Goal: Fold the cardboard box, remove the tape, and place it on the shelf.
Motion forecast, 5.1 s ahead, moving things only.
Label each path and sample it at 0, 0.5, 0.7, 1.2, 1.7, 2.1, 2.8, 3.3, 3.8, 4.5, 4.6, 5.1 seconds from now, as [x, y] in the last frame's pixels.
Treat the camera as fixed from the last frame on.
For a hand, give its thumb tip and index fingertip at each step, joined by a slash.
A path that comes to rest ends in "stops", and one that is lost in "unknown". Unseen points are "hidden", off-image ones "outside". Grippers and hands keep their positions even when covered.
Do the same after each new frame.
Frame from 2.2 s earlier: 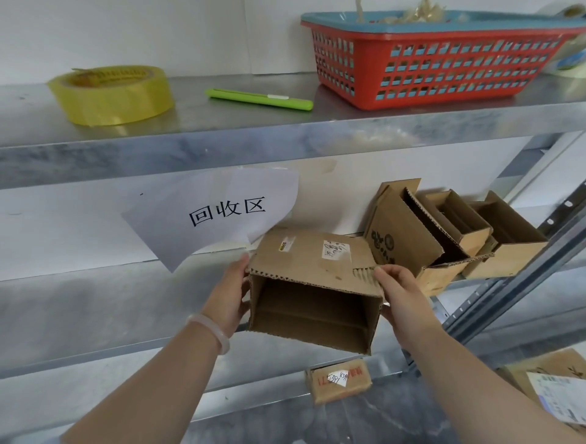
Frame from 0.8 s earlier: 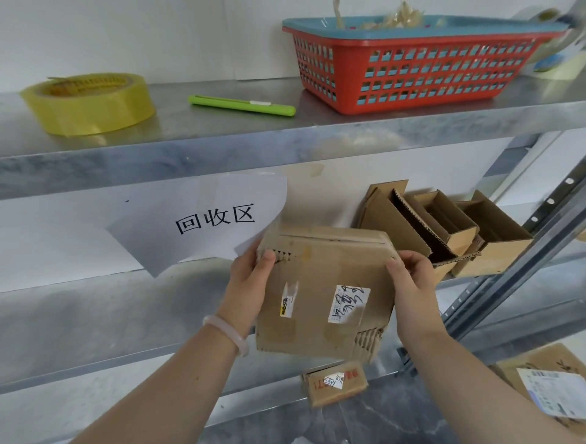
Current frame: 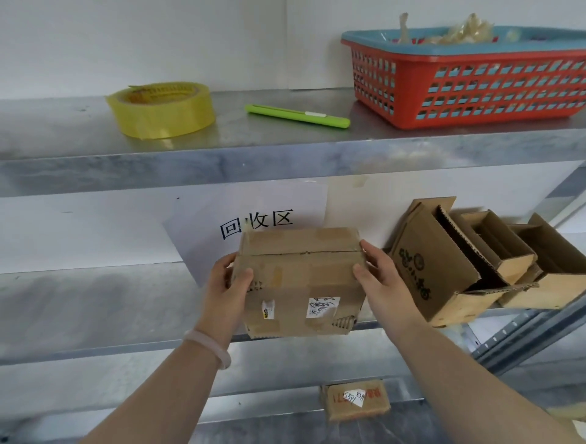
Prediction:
brown cardboard box with white labels: [300, 281] [287, 280] [286, 281] [276, 280] [273, 283] [271, 285] [267, 284] [263, 289] [267, 289] [273, 287] stops
crumpled strip of clear tape: hidden [228, 234] [223, 240] [212, 252] [215, 249] [214, 251] [199, 248] [220, 255] stops
left hand: [249, 266]/[245, 253] [223, 236]/[234, 240] [236, 230]/[240, 236] [209, 238]/[212, 237] [211, 241]/[219, 237] [210, 247]/[211, 253] [200, 258]/[201, 257] [223, 265]/[221, 248] [224, 258]/[233, 258] [218, 258]/[223, 259] [220, 257]/[219, 254] [205, 257]/[206, 244]
right hand: [357, 261]/[361, 238] [343, 268]/[346, 242] [342, 272]/[343, 245] [333, 267]/[333, 240] [305, 259]/[309, 229] [258, 277]/[265, 234] [256, 273]/[264, 234] [256, 272]/[267, 245] [260, 274]/[257, 262] [245, 294]/[252, 261] [245, 293]/[252, 260] [243, 289]/[250, 256]

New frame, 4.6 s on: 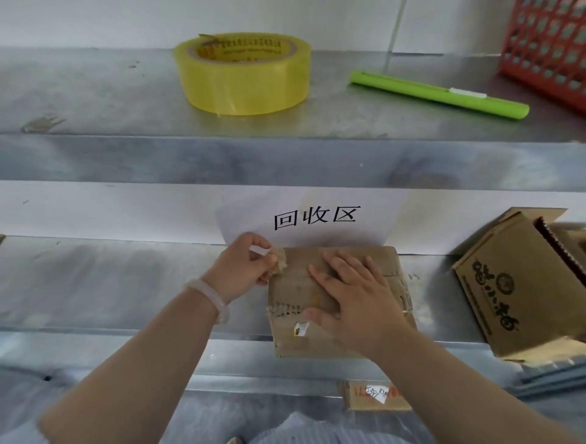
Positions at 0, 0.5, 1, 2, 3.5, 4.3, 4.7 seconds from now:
left hand: [274, 255]/[273, 252] [257, 253]/[257, 236] [271, 310]/[270, 306] [261, 286]/[257, 289] [262, 263]/[265, 269] [275, 283]/[277, 276] [264, 261]/[264, 264]
right hand: [307, 306]/[309, 261] [306, 303]/[308, 257] [307, 305]/[309, 258] [306, 306]/[309, 263] [305, 302]/[309, 265] [305, 302]/[315, 276] [305, 301]/[312, 268]

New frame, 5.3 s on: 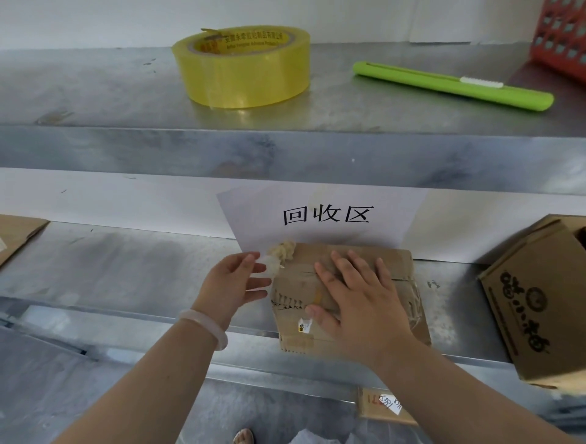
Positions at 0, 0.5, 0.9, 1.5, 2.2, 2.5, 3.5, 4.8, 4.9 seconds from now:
left hand: [252, 256]/[260, 256] [278, 267]/[281, 267] [306, 260]/[303, 227] [382, 301]/[366, 247] stops
right hand: [308, 301]/[321, 272] [308, 303]/[320, 271] [356, 280]/[335, 246] [412, 260]/[398, 266] [418, 236]/[414, 243] [431, 244]/[426, 246] [425, 277]/[421, 279] [426, 284]/[425, 289] [426, 285]/[420, 285]

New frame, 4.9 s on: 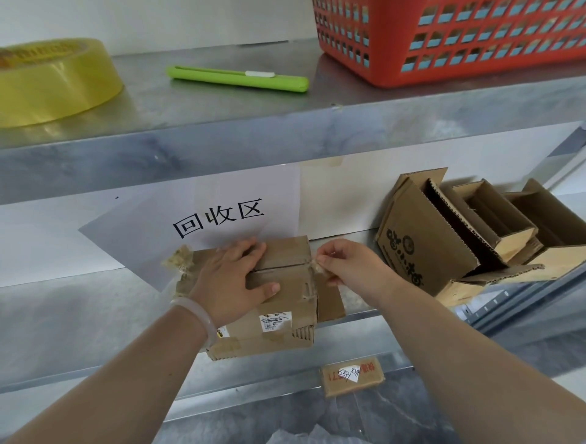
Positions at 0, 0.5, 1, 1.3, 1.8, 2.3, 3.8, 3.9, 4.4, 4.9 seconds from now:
right hand: [318, 257]/[312, 258] [311, 261]/[308, 262] [320, 263]/[317, 267] [309, 268]/[307, 273] [319, 278]/[314, 282] [307, 287]/[309, 284] [346, 265]/[340, 262] [342, 260]/[340, 264] [348, 262]/[345, 253] [339, 241]/[339, 237]

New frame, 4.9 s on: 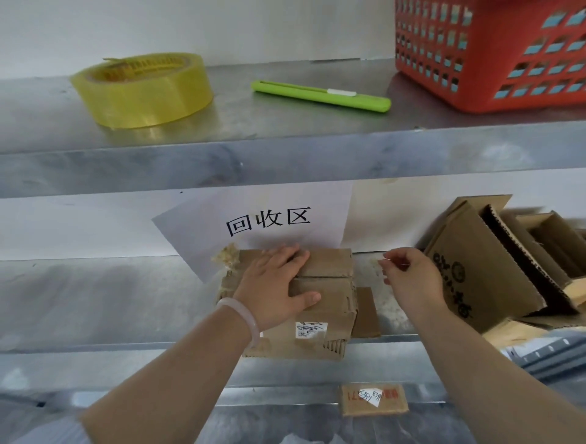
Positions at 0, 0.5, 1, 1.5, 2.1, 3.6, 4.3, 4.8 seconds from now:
brown cardboard box with white labels: [293, 301] [294, 302] [294, 302] [295, 302] [284, 302] [277, 295] [270, 298] [270, 295]
left hand: [319, 293]/[307, 247] [319, 293]/[306, 247] [317, 293]/[308, 261] [262, 273]/[260, 251] [223, 260]/[224, 256] [213, 273]/[211, 277] [219, 258]/[219, 266] [210, 286]/[224, 264]
right hand: [384, 259]/[384, 254] [367, 255]/[365, 241] [349, 278]/[353, 269] [352, 280]/[335, 257] [290, 292]/[284, 279] [228, 303]/[235, 282] [230, 295]/[236, 280] [224, 278]/[234, 273]

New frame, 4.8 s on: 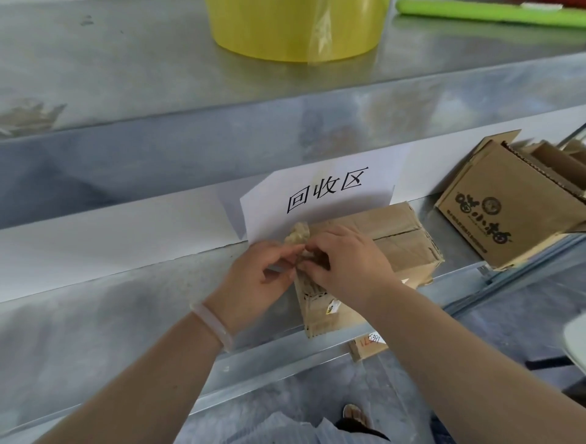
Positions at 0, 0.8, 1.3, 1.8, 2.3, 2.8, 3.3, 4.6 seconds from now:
left hand: [295, 273]/[308, 245] [302, 274]/[285, 237] [295, 269]/[294, 267] [291, 271]/[297, 273] [269, 254]/[274, 259] [275, 231]/[277, 226] [288, 251]/[283, 231] [302, 249]/[297, 235]
right hand: [302, 261]/[308, 254] [309, 252]/[312, 255] [328, 246]/[317, 246] [327, 261]/[317, 236] [326, 263]/[316, 237] [314, 257]/[311, 236] [312, 257]/[308, 232] [313, 259]/[314, 247]

